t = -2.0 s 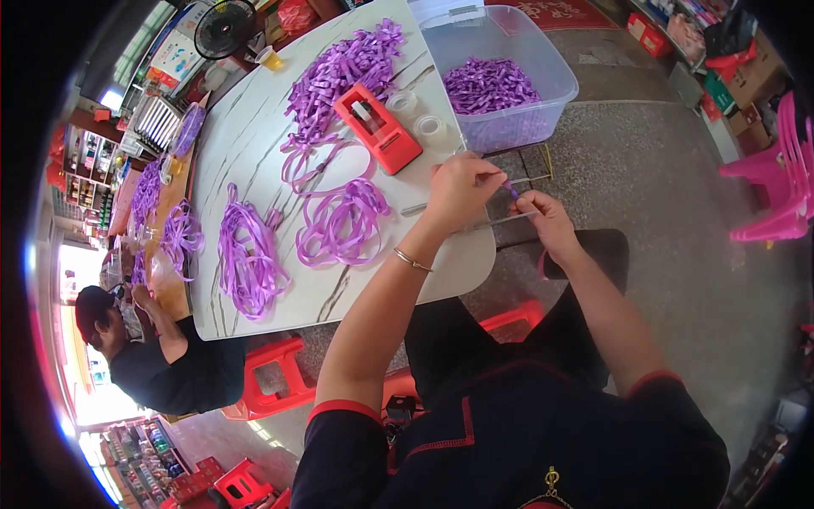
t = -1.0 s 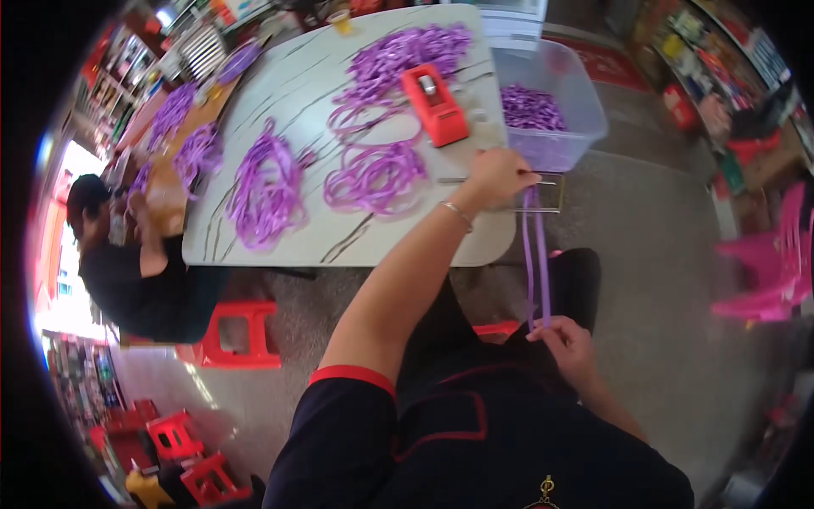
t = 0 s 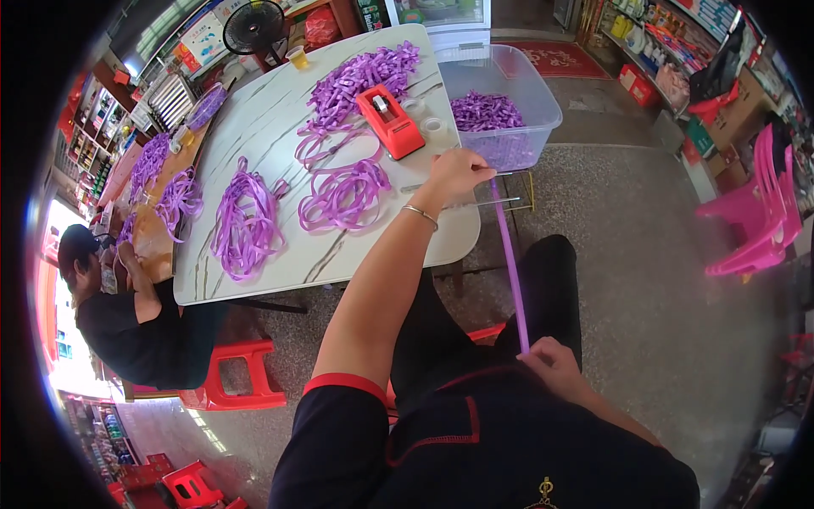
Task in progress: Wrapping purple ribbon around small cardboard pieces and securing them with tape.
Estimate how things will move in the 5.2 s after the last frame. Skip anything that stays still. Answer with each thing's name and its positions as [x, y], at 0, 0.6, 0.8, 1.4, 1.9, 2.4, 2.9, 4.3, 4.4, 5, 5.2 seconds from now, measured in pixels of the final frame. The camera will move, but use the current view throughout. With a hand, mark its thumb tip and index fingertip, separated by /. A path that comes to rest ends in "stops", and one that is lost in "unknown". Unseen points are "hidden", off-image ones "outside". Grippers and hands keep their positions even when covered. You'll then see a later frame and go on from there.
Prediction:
purple ribbon: [511, 265] [507, 260] [495, 222] [487, 203] [490, 199] [492, 207] [489, 209] [517, 259] [518, 259] [513, 265] [512, 267]
right hand: [523, 361]/[529, 362] [529, 352]/[526, 351] [531, 285]/[533, 267] [488, 200]/[499, 197] [492, 201]/[493, 199] [500, 194]/[493, 196] [496, 197]/[493, 197] [541, 356]/[535, 355] [541, 357]/[536, 355] [529, 378]/[527, 362] [527, 381]/[525, 361]

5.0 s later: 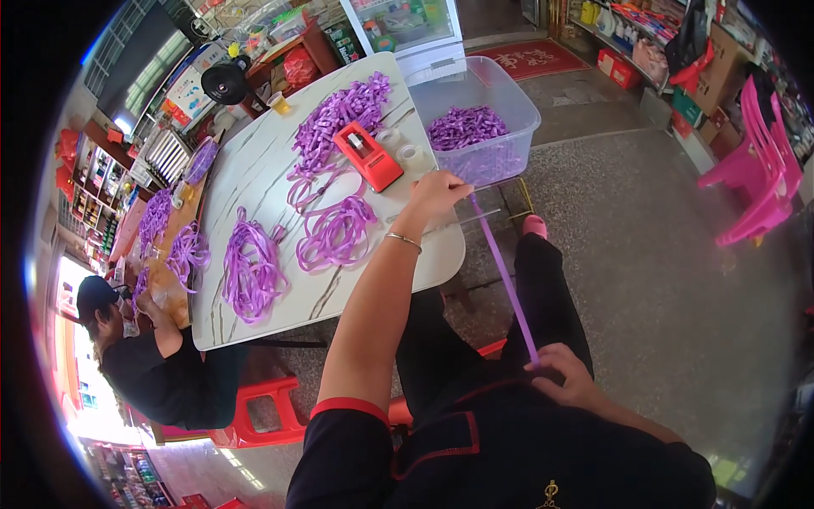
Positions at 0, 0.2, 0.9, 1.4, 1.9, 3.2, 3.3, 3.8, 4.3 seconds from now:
purple ribbon: [505, 276] [504, 278] [504, 250] [456, 158] [485, 230] [480, 220] [479, 218] [477, 215] [476, 211]
left hand: [470, 191]/[464, 192] [470, 191]/[464, 192] [469, 197]/[460, 198] [463, 191]/[459, 195] [470, 195]/[467, 197] [472, 199]/[466, 201] [472, 199]/[465, 201] [467, 192]/[467, 196] [472, 240]/[480, 233]
right hand: [534, 385]/[530, 369] [532, 388]/[527, 369] [540, 312]/[521, 284] [435, 96]/[424, 107] [486, 233]/[484, 240] stops

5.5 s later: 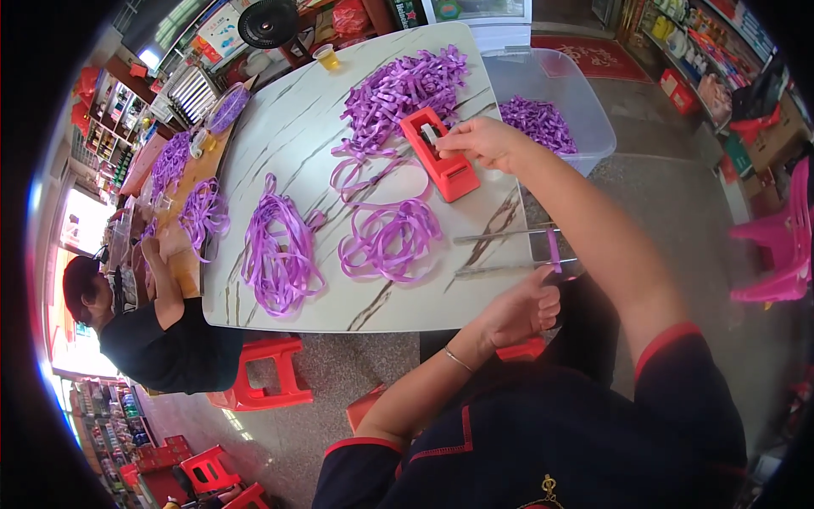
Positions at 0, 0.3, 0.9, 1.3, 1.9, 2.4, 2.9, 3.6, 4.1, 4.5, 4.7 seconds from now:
purple ribbon: [555, 249] [554, 267] [553, 250] [555, 258] [552, 252] stops
piece of clear tape: [434, 140] [450, 171] [508, 207] [548, 240] [551, 244] [549, 252] hidden hidden hidden hidden hidden
right hand: [440, 149]/[443, 155] [458, 191]/[461, 195] [509, 202]/[518, 207] [550, 247]/[560, 247] [555, 248]/[572, 239] [557, 240]/[549, 244] [537, 249]/[525, 247] [568, 233]/[559, 248] [557, 245]/[553, 249] [538, 248]/[531, 252] [538, 249]/[532, 252]

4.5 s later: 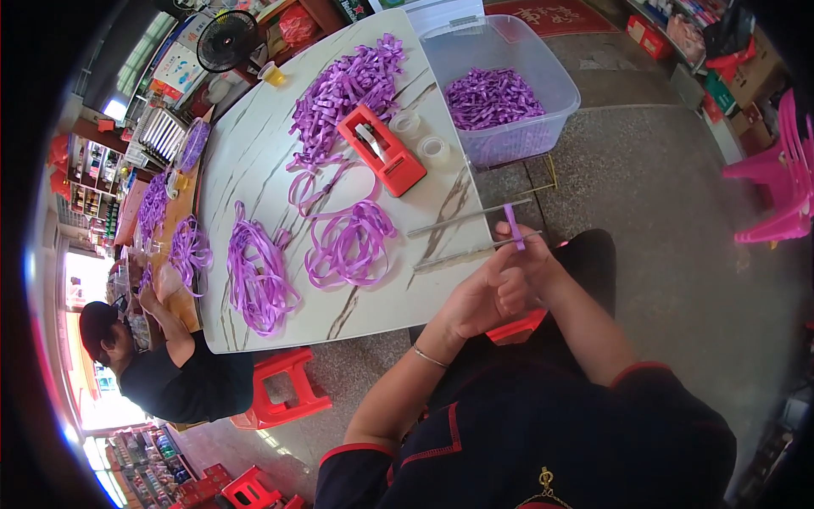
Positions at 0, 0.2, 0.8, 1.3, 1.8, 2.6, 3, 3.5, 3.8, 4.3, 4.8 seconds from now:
purple ribbon: [514, 227] [515, 227] [512, 227] [513, 227] [514, 226] [515, 228] [547, 223] [539, 262] [480, 267] hidden hidden
left hand: [507, 276]/[527, 244] [507, 277]/[529, 244] [506, 276]/[528, 243] [506, 277]/[523, 243] [506, 278]/[522, 244] [508, 277]/[526, 243] [517, 269]/[539, 250] [522, 255]/[528, 240] [477, 273]/[476, 261] [300, 109]/[289, 99] [331, 191]/[324, 183]
right hand: [507, 223]/[500, 228] [507, 225]/[501, 229] [502, 223]/[495, 234] [517, 211]/[530, 220] [521, 218]/[524, 227] [514, 211]/[499, 215] [537, 200]/[529, 212] [528, 240]/[499, 235] [493, 261]/[493, 280] [483, 264]/[469, 264] [479, 282]/[469, 279]

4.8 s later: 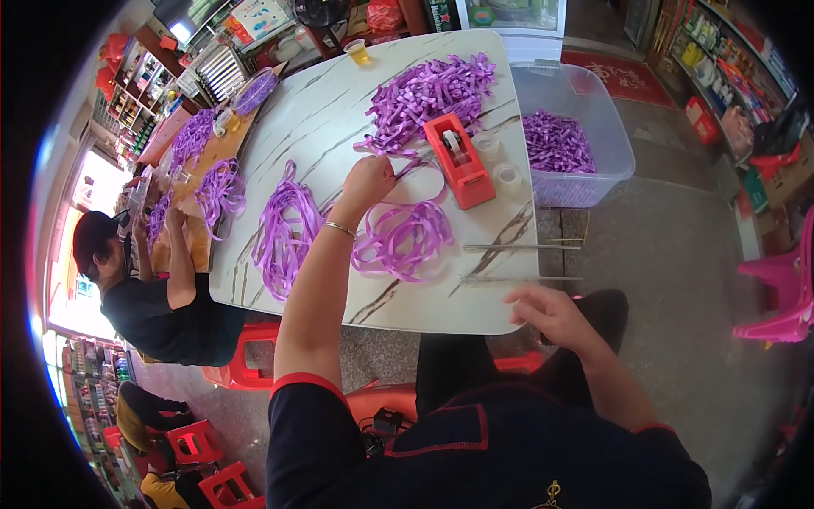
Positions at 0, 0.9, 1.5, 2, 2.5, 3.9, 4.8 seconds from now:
purple ribbon: [402, 174] [584, 295] [559, 307] [577, 303] [602, 298] [586, 317] [569, 339]
left hand: [392, 181]/[387, 171] [571, 260]/[586, 245] [545, 260]/[557, 279] [563, 287]/[569, 297] [600, 284]/[599, 292] [544, 293]/[535, 310] [559, 337]/[554, 342]
right hand: [518, 307]/[509, 303] [606, 299]/[625, 217] [590, 287]/[583, 289] [598, 287]/[593, 291] [655, 272]/[645, 271] [628, 325]/[632, 315] [578, 335]/[576, 340]

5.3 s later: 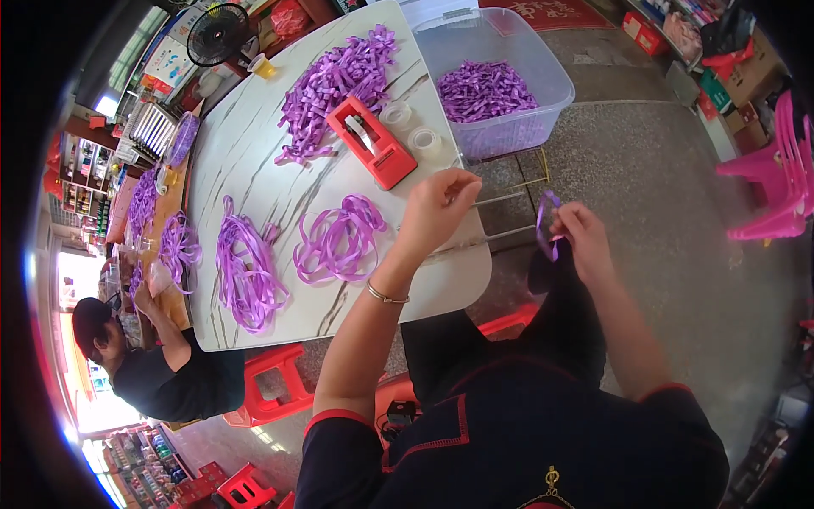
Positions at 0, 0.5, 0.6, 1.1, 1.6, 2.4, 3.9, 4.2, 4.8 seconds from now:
purple ribbon: [548, 224] [509, 217] [509, 219] [504, 244] [527, 297] [546, 274] [517, 243] [500, 192] [506, 221]
left hand: [477, 189]/[476, 184] [494, 192]/[489, 185] [495, 194]/[490, 189] [500, 197]/[487, 191] [497, 191]/[484, 185] [497, 191]/[487, 191] [498, 199]/[488, 197] [481, 180]/[476, 183] [499, 198]/[489, 196]
right hand: [562, 211]/[555, 218] [516, 219]/[512, 221] [515, 220]/[510, 223] [522, 291]/[514, 291] [543, 399]/[540, 394] [594, 394]/[574, 351] [547, 290]/[531, 281] [497, 150]/[484, 157] [510, 234]/[506, 235]

